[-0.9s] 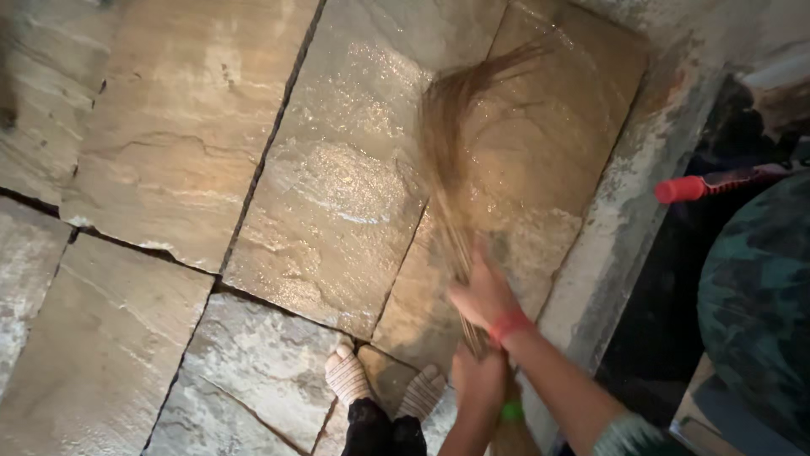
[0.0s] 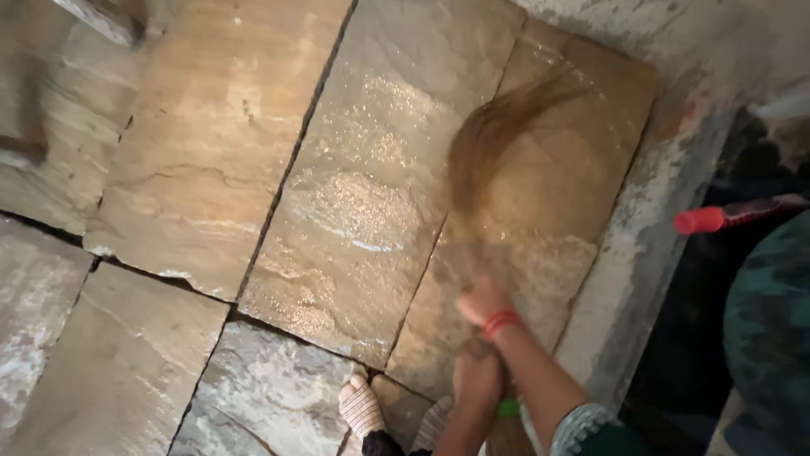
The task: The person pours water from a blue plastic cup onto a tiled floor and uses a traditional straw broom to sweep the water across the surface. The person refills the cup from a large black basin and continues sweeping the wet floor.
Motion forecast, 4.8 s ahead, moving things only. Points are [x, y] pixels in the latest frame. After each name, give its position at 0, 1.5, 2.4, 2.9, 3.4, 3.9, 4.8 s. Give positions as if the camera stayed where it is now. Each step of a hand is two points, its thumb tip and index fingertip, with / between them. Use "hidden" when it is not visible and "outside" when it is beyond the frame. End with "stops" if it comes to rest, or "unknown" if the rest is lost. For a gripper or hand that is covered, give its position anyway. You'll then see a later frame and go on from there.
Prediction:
straw broom with green band: [471, 241] [498, 227] [546, 260] [524, 263] [498, 280] [409, 291] [363, 325]
left hand: [491, 342]/[495, 355] [515, 343]/[505, 360] [554, 359]/[556, 364] [534, 383]/[522, 388] [500, 405]/[504, 412] [447, 423]/[453, 424] [397, 444]/[408, 446]
right hand: [465, 298]/[477, 277] [483, 285]/[503, 270] [524, 298]/[533, 290] [504, 321]/[546, 282] [482, 351]/[506, 314] [405, 378]/[442, 313] [362, 396]/[387, 339]

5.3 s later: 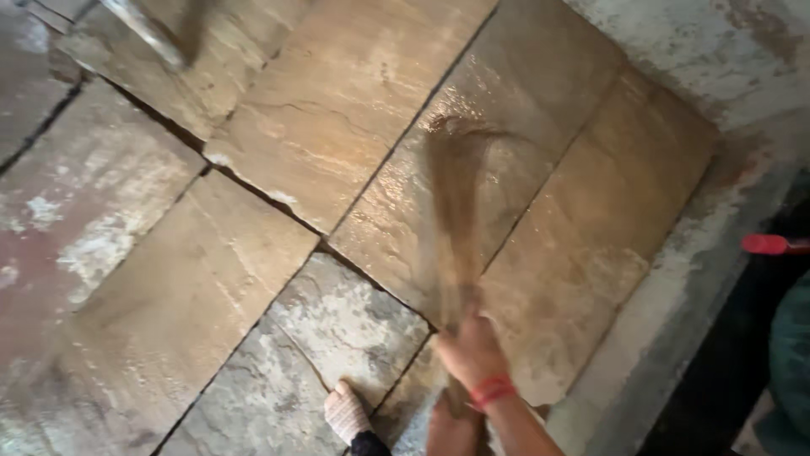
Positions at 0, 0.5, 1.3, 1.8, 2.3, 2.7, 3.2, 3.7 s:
straw broom with green band: [458, 266] [506, 278] [419, 257] [503, 273] [396, 269] [484, 261] [523, 258] [436, 248]
left hand: [484, 386]/[482, 391] [500, 370]/[488, 366] [471, 388]/[443, 359] [495, 364]/[479, 353] [427, 362]/[417, 368] [489, 364]/[477, 360] [525, 322]/[524, 332] [459, 341]/[466, 335]
right hand: [445, 330]/[474, 296] [476, 296]/[535, 289] [405, 316]/[432, 276] [475, 306]/[510, 301] [394, 333]/[414, 297] [465, 364]/[516, 317] [498, 284]/[524, 261] [444, 304]/[458, 258]

